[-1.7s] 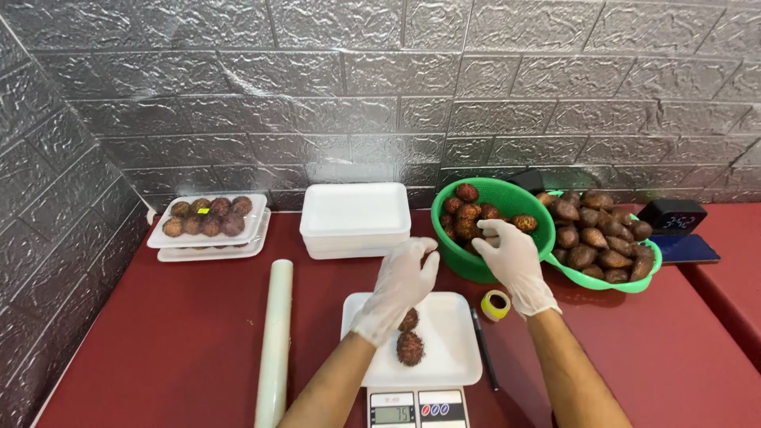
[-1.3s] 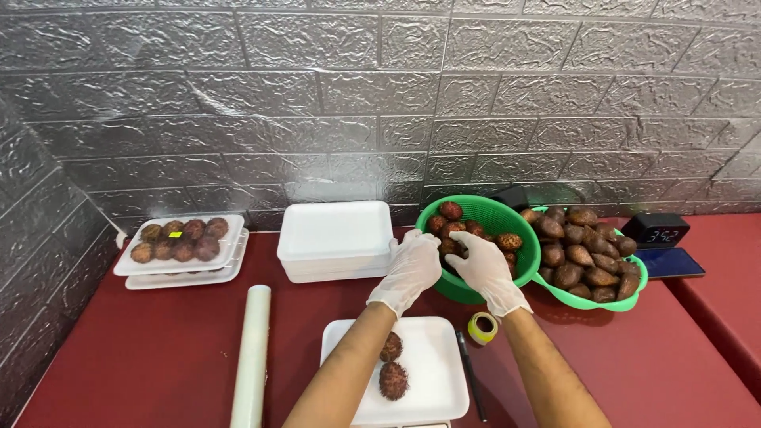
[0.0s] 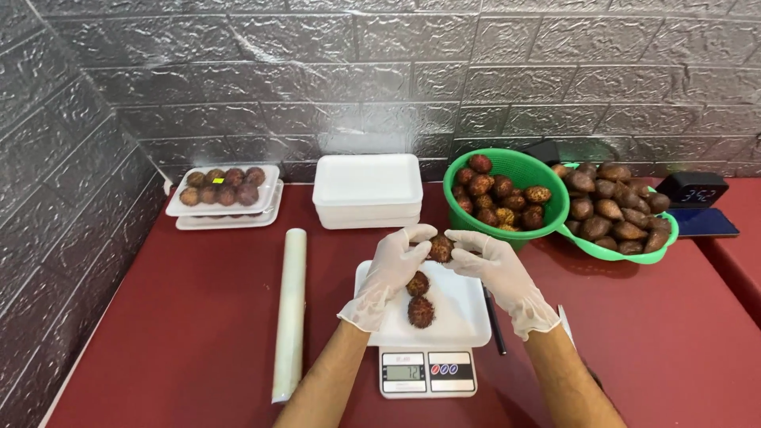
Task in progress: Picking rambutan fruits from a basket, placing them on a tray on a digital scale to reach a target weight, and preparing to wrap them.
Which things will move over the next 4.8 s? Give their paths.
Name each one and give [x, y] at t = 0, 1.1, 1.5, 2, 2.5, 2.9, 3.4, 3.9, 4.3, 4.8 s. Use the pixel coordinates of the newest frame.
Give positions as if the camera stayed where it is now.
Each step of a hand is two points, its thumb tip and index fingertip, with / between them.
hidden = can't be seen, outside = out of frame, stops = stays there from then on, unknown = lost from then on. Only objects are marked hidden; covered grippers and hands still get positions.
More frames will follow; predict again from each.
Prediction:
dark brown rambutan: [439, 248] [440, 285] stops
dark reddish-brown rambutan: hidden hidden hidden hidden hidden hidden [488, 222] [459, 304] [451, 314] [448, 316]
left hand: [429, 245]/[433, 231] [419, 285]/[421, 271] [419, 282]/[421, 271] [451, 221]/[453, 216] [465, 193]/[472, 185] [472, 184]/[479, 171] [481, 224]/[482, 215] [443, 313]/[454, 309] [437, 322]/[442, 317] [430, 320]/[443, 312]
right hand: [447, 252]/[445, 232] [443, 297]/[438, 269] [445, 298]/[441, 267] [501, 226]/[498, 212] [484, 190]/[489, 169] [486, 188]/[495, 172] [488, 225]/[487, 207] [458, 322]/[456, 289] [449, 332]/[449, 305] [448, 333]/[448, 306]

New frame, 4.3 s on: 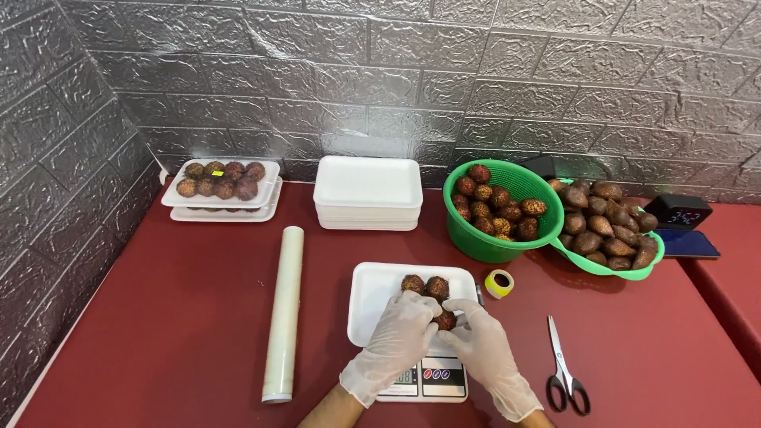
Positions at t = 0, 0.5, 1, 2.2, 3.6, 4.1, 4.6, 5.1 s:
red rambutan: [479, 174] [479, 174] [479, 174] [480, 170] [469, 273] [459, 290] stops
left hand: [432, 326]/[438, 321] [426, 323]/[439, 316] [441, 314]/[444, 308] [461, 179]/[471, 169] [458, 276]/[465, 261] [450, 295]/[451, 282] [446, 294]/[453, 290] [457, 268]/[457, 260]
right hand: [444, 335]/[444, 310] [442, 337]/[443, 310] [450, 330]/[453, 306] [482, 176]/[492, 163] [464, 287]/[469, 254] [459, 305]/[460, 275] [463, 310]/[462, 282] [492, 273]/[486, 258]

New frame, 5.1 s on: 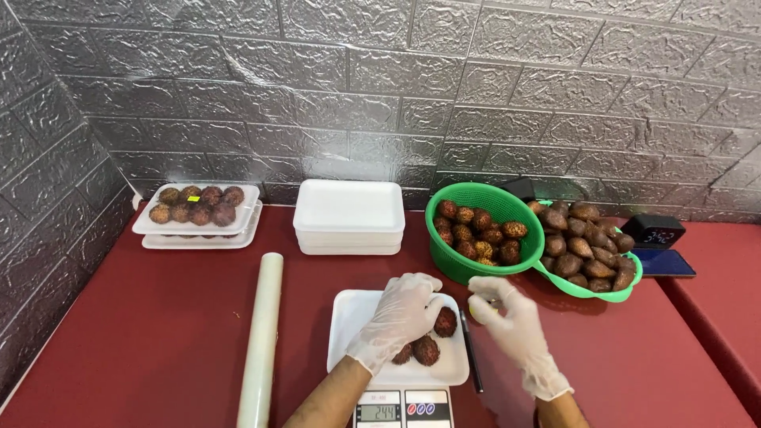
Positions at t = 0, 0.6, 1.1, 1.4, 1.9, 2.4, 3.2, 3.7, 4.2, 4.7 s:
large dark red rambutan: hidden [478, 214] [481, 214] [481, 225] [467, 308] [454, 347] [451, 355] stops
left hand: [440, 297]/[440, 288] [463, 225]/[468, 228] [471, 216]/[473, 201] [476, 228]/[475, 212] [464, 315]/[468, 297] [443, 366]/[451, 337] [441, 372]/[450, 339] [435, 368]/[448, 339] [440, 365]/[443, 347] [441, 361]/[447, 344]
right hand: [475, 302]/[469, 286] [477, 228]/[481, 205] [477, 227]/[486, 199] [479, 239]/[493, 209] [469, 327]/[473, 290] [460, 367]/[461, 327] [454, 374]/[461, 340] [452, 376]/[453, 338] [461, 373]/[467, 341] [458, 370]/[458, 337]

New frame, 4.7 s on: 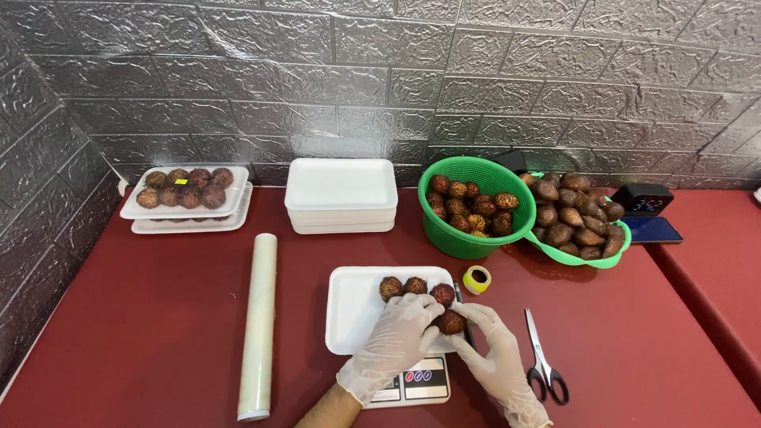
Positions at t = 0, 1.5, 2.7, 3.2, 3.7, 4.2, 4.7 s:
left hand: [436, 329]/[442, 312] [405, 316]/[398, 287] [401, 271]/[398, 257] [446, 218]/[446, 213] [451, 183]/[459, 180] [437, 187]/[450, 178] [452, 186]/[460, 170]
right hand: [454, 336]/[453, 305] [448, 309]/[442, 278] [464, 286]/[456, 268] [504, 212]/[505, 196] [474, 189]/[475, 175] [455, 190]/[454, 176] [467, 174]/[464, 165]

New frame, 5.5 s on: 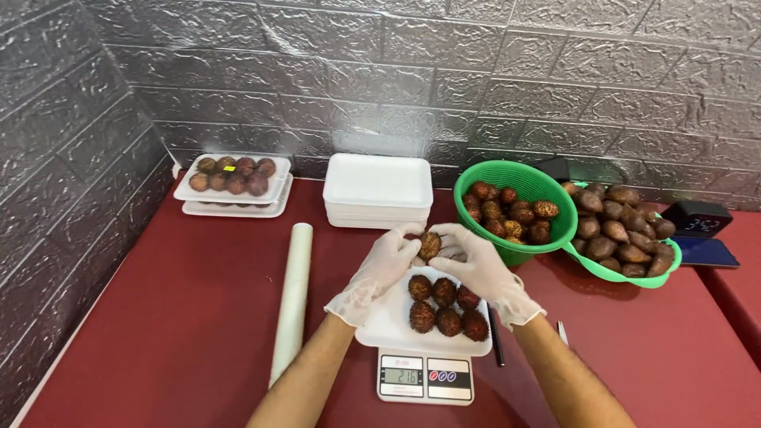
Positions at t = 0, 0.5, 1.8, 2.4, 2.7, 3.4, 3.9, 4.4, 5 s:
small yellow-brown rambutan: [429, 245] [401, 272] [395, 287] [397, 274] [398, 275] [398, 278] [396, 284] stops
left hand: [421, 241]/[424, 231] [394, 278]/[390, 256] [389, 299]/[400, 278] [390, 269]/[392, 263] [392, 262]/[395, 262] [389, 268]/[392, 269] [388, 271]/[389, 280] [385, 263]/[388, 274] [402, 255]/[406, 260]
right hand: [428, 265]/[432, 227] [403, 286]/[403, 251] [412, 288]/[404, 277] [411, 270]/[402, 260] [409, 263]/[396, 254] [397, 282]/[395, 263] [396, 285]/[395, 269] [411, 264]/[407, 256] [429, 257]/[419, 250]

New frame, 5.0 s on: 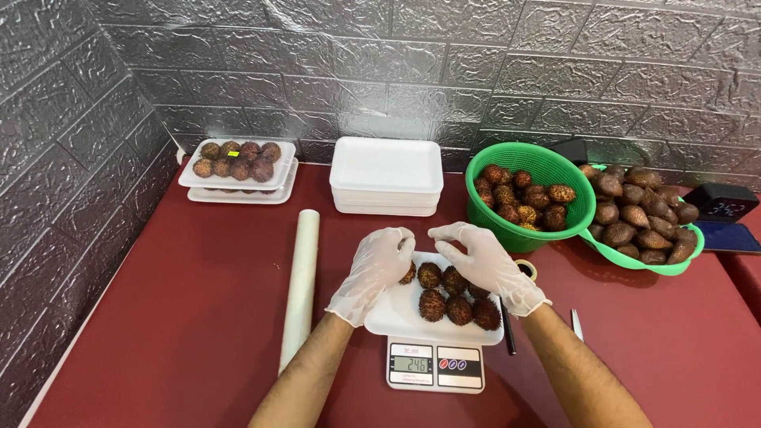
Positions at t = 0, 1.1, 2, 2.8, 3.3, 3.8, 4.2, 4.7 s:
orange-red rambutan: hidden hidden [517, 201] [502, 211] [438, 251] [407, 274] [405, 298] [402, 304]
left hand: [412, 242]/[415, 247] [492, 189]/[495, 196] [509, 198]/[516, 185] [491, 199]/[502, 195] [432, 271]/[435, 237] [401, 274]/[406, 263] [398, 288]/[381, 313] [399, 310]/[395, 307]
right hand: [440, 245]/[430, 237] [521, 217]/[517, 201] [525, 197]/[526, 191] [513, 223]/[506, 195] [449, 258]/[442, 237] [424, 284]/[410, 252] [412, 317]/[408, 277] [406, 322]/[407, 289]

